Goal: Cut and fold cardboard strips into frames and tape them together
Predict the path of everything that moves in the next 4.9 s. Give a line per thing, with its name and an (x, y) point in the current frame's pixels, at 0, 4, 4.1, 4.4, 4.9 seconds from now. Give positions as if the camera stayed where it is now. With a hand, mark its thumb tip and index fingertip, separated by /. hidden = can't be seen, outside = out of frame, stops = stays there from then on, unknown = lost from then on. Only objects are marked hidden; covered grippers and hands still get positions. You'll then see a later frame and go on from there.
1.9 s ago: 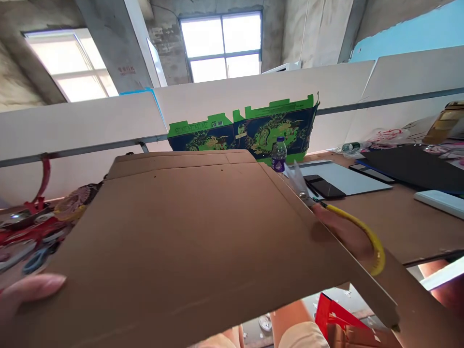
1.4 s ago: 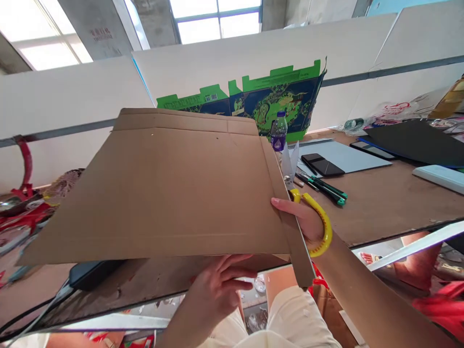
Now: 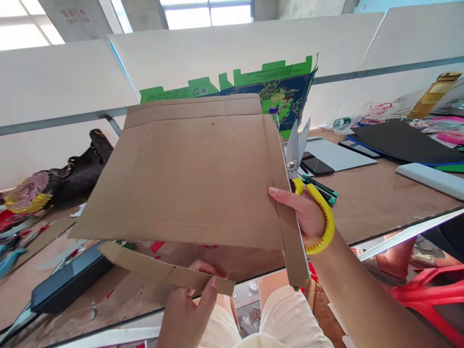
large brown cardboard sheet: (199, 179) (327, 172) stops
scissors with red and yellow handles: (302, 193) (213, 210) (191, 212) hidden hidden
narrow cardboard strip, green on one side: (167, 272) (194, 231) (210, 243) (170, 222) (171, 211)
left hand: (218, 273)/(220, 279) (211, 165)/(209, 154) (196, 165)/(195, 155) (111, 192)/(103, 187) (99, 219)/(93, 218)
right hand: (269, 193)/(257, 185) (226, 220)/(219, 185) (219, 223)/(210, 192) (204, 241)/(206, 220) (223, 206)/(210, 202)

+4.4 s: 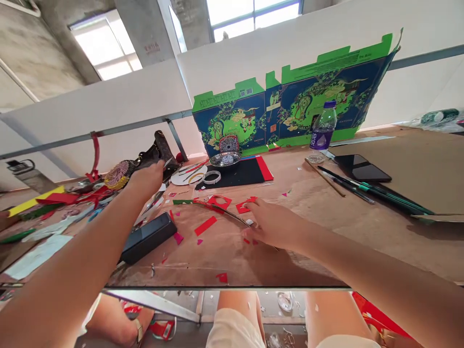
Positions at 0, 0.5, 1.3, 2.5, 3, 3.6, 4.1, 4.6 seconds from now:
narrow cardboard strip, green on one side: (214, 207) (215, 198) (252, 186) (260, 175) (276, 175) (272, 176) (272, 170) (280, 168)
left hand: (170, 175)/(165, 170) (157, 198)/(153, 196) (235, 183)/(231, 178) (224, 190)/(223, 188) (237, 189)/(234, 187) (226, 168)/(227, 164) (210, 166)/(216, 167) (223, 170)/(225, 172)
right hand: (246, 231)/(247, 212) (265, 201)/(251, 196) (281, 187)/(269, 185) (314, 161)/(316, 159) (329, 140)/(317, 157) (312, 156)/(313, 157) (302, 167)/(296, 161) (301, 165)/(296, 163)

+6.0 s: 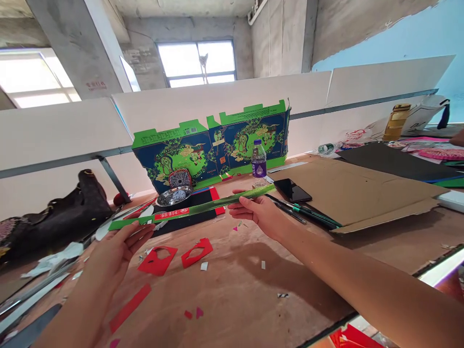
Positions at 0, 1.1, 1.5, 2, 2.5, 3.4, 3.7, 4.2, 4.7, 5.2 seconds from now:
narrow cardboard strip, green on one side: (199, 208) (214, 267) (215, 264) (210, 246) (208, 238) (199, 228) (191, 209) (192, 231) (205, 259) (207, 263)
left hand: (142, 223)/(142, 219) (170, 233)/(175, 238) (195, 249)/(187, 271) (202, 266)/(210, 264) (204, 257)/(206, 243) (110, 225)/(141, 214) (137, 216)/(141, 206) (140, 218)/(142, 227) (139, 229)/(148, 253) (160, 233)/(170, 256)
right hand: (239, 197)/(234, 198) (250, 187)/(249, 209) (229, 225)/(229, 245) (219, 257)/(212, 256) (218, 246)/(214, 244) (252, 183)/(248, 189) (247, 194)/(243, 196) (244, 194)/(237, 197) (245, 191)/(226, 195) (249, 191)/(239, 209)

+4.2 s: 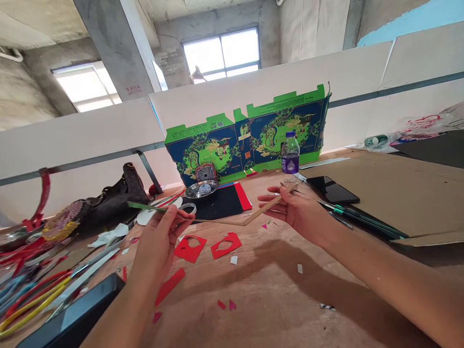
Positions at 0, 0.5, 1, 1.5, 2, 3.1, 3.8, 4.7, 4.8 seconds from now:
narrow cardboard strip, green on one side: (225, 222) (244, 251) (246, 256) (247, 262) (243, 269) (243, 256) (244, 256) (242, 261) (241, 262)
left hand: (178, 205)/(179, 213) (181, 215)/(189, 238) (199, 220)/(207, 244) (237, 254)/(240, 269) unknown
right hand: (278, 188)/(270, 191) (285, 184)/(261, 188) (293, 184)/(279, 203) (253, 237)/(252, 241) (253, 261)/(250, 265) (261, 221)/(248, 212) (267, 211)/(249, 214) (250, 271)/(239, 256) (251, 270)/(240, 258)

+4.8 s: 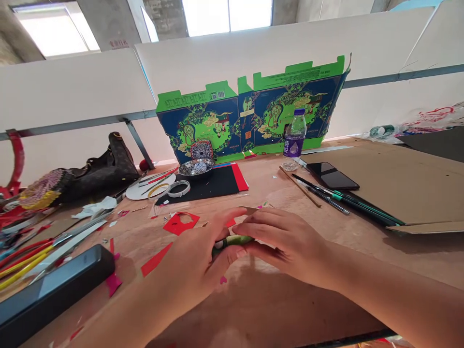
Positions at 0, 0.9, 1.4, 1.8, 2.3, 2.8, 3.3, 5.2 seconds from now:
narrow cardboard strip, green on one side: (235, 241) (229, 211) (236, 209) (238, 211) (238, 209) (226, 215) (215, 222) (260, 196)
left hand: (243, 248)/(244, 213) (241, 247)/(243, 226) (238, 244)/(241, 238) (239, 244)/(241, 238) (233, 234)/(234, 231) (202, 193)/(216, 208) (197, 190)/(201, 214) (170, 194)/(166, 192)
right hand: (245, 249)/(234, 236) (247, 239)/(239, 239) (246, 238)/(239, 232) (249, 236)/(240, 236) (247, 238)/(240, 237) (253, 240)/(239, 239) (244, 244)/(237, 245) (263, 212)/(263, 201)

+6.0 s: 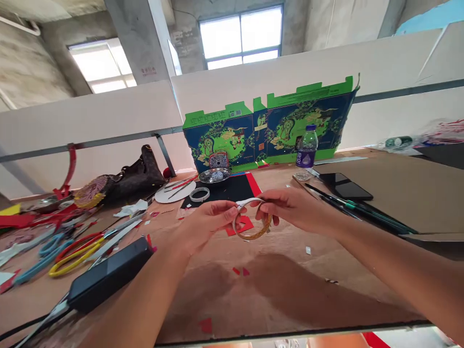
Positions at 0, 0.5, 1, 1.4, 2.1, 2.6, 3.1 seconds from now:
narrow cardboard strip, green on one side: (294, 198) (307, 196) stops
left hand: (245, 210)/(242, 216) (246, 212)/(241, 209) (232, 207)/(228, 213) (229, 206)/(227, 201) (239, 206)/(239, 208) (243, 211)/(239, 222) (231, 207)/(229, 216)
right hand: (259, 208)/(252, 211) (264, 215)/(255, 215) (265, 217)/(262, 224) (265, 214)/(258, 218) (264, 215)/(258, 220) (262, 218)/(253, 221) (262, 218)/(254, 219)

